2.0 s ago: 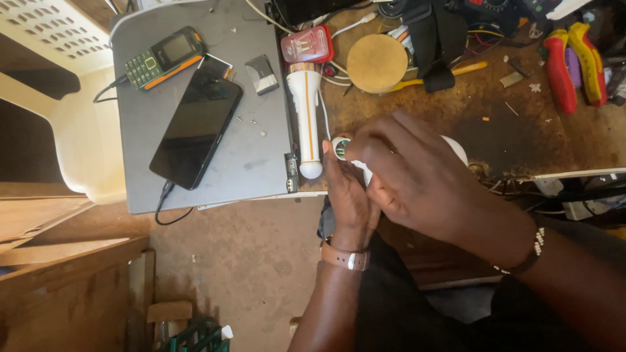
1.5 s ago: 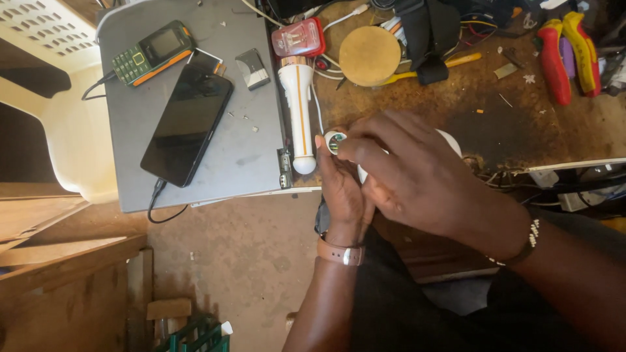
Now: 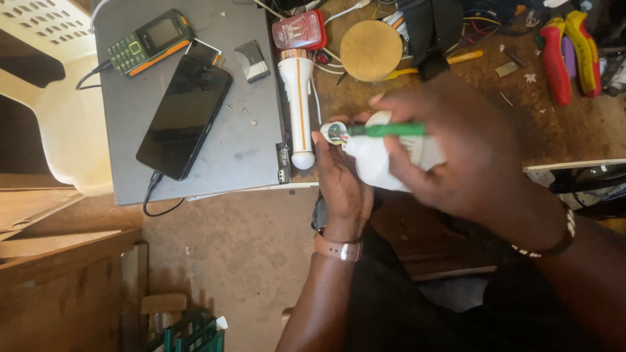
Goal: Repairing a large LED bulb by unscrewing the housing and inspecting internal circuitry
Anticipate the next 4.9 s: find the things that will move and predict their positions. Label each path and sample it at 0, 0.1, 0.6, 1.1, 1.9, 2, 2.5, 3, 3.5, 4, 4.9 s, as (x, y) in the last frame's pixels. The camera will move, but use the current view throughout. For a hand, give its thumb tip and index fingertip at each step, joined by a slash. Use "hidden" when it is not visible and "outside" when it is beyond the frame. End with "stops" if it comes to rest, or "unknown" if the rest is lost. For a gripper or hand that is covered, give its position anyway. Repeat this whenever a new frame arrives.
large white LED bulb: (391, 156) (393, 152) (406, 132) (406, 132) (406, 132) (406, 132) (406, 132) (406, 132) (406, 132) (445, 118) (435, 114)
green screwdriver: (383, 130) (381, 114) (392, 89) (389, 93) (399, 92) (404, 90) (428, 80) (451, 57) (495, 81) stops
small white bulb base cap: (335, 132) (331, 128) (342, 116) (343, 121) (343, 121) (343, 121) (358, 122) (360, 116) (354, 112) (351, 113) (349, 115)
small round green circuit board: (336, 132) (335, 126) hidden hidden hidden hidden hidden (381, 114) (387, 109) (388, 109) (386, 101)
left hand: (314, 135)/(345, 119) (315, 133)/(338, 109) (344, 116)/(325, 82) (313, 120)/(329, 111) (319, 122)/(329, 118) (320, 123)/(324, 118) (361, 123)/(359, 118) (368, 117)/(372, 117) (364, 117)/(360, 108) (360, 113)/(359, 104) (250, 107)/(233, 102)
right hand: (388, 135)/(379, 104) (389, 116)/(392, 81) (402, 89)/(404, 62) (399, 95)/(404, 68) (415, 98)/(423, 68) (425, 93)/(430, 66) (453, 79)/(464, 50) (480, 49)/(490, 31) (503, 52)/(503, 41) (451, 129)/(447, 82) (440, 152)/(439, 69)

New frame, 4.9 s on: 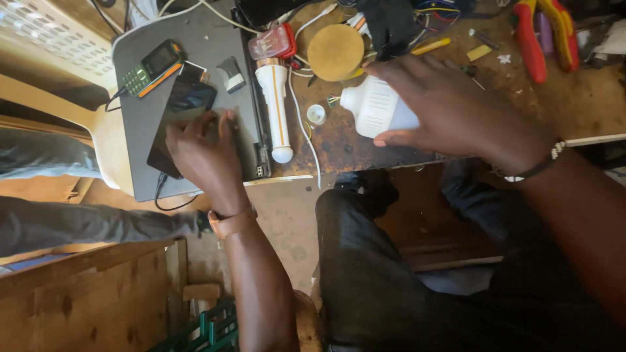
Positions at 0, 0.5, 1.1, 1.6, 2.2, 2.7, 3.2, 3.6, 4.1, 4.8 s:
large white LED bulb: (389, 108) (384, 108) (390, 109) (385, 110) (385, 108) (384, 105) (410, 122) (409, 106) (404, 107) (383, 107)
small round green circuit board: (331, 101) (329, 103) (335, 102) (333, 102) (332, 99) (331, 97) (339, 131) (347, 137) (344, 133) (339, 130)
left hand: (225, 116)/(210, 113) (221, 121)/(220, 121) (220, 115)/(213, 115) (211, 107)/(208, 101) (315, 109)/(307, 109) (284, 106)/(291, 108) (353, 152)/(333, 116) (357, 133)/(346, 122) (353, 133)/(342, 123) (349, 126)/(329, 111)
right hand: (382, 143)/(370, 69) (381, 146)/(365, 71) (384, 147)/(371, 70) (382, 145)/(369, 71) (378, 142)/(369, 67) (381, 143)/(368, 64) (417, 170)/(401, 81) (419, 146)/(385, 71) (417, 154)/(379, 80) (387, 155)/(353, 98)

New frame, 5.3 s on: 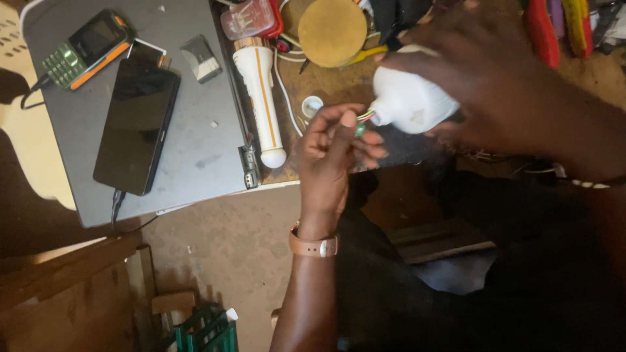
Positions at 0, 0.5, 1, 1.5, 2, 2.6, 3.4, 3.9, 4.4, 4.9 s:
large white LED bulb: (415, 92) (401, 60) (383, 56) (382, 57) (382, 57) (382, 56) (378, 56) (369, 35) (376, 35) (386, 28)
small round green circuit board: (359, 129) (382, 126) (383, 123) (384, 124) (383, 124) (384, 123) (372, 123) (385, 126) (396, 127) (405, 122)
left hand: (352, 115)/(360, 113) (371, 127)/(379, 119) (372, 127)/(377, 122) (372, 129)/(377, 120) (373, 128)/(378, 120) (373, 128)/(376, 121) (382, 131)/(366, 116) (380, 123)/(384, 122) (398, 130)/(404, 110) (409, 124)/(411, 106)
right hand: (436, 141)/(388, 60) (451, 85)/(372, 57) (442, 94)/(360, 55) (421, 86)/(361, 56) (423, 87)/(361, 56) (409, 101)/(362, 56) (425, 84)/(360, 55) (428, 52)/outside unknown

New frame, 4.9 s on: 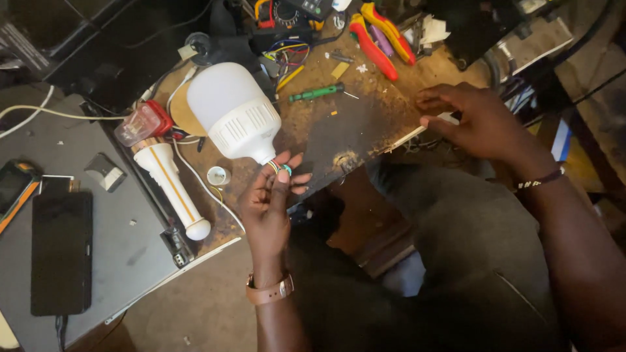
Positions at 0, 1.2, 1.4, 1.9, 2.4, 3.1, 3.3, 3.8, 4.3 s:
large white LED bulb: (235, 110) (239, 108) (241, 108) (241, 108) (243, 114) (259, 109) (258, 111) (262, 104) (261, 104)
small round green circuit board: (285, 170) (289, 168) (290, 168) (290, 168) (289, 172) (301, 171) (300, 173) (306, 164) (305, 163)
short piece of solder wire: (351, 95) (338, 109) (349, 103) (351, 92) (382, 89) stops
left hand: (284, 172)/(288, 155) (290, 169)/(292, 155) (290, 169)/(293, 155) (291, 170)/(292, 155) (291, 172)/(285, 160) (303, 170)/(300, 157) (303, 172)/(299, 160) (309, 167)/(305, 153) (307, 164)/(306, 148)
right hand: (423, 126)/(418, 101) (343, 106)/(345, 109) (349, 102)/(352, 104) (357, 96)/(356, 96) (413, 84)/(414, 78) outside outside (597, 127)/outside (579, 141)/(587, 130)

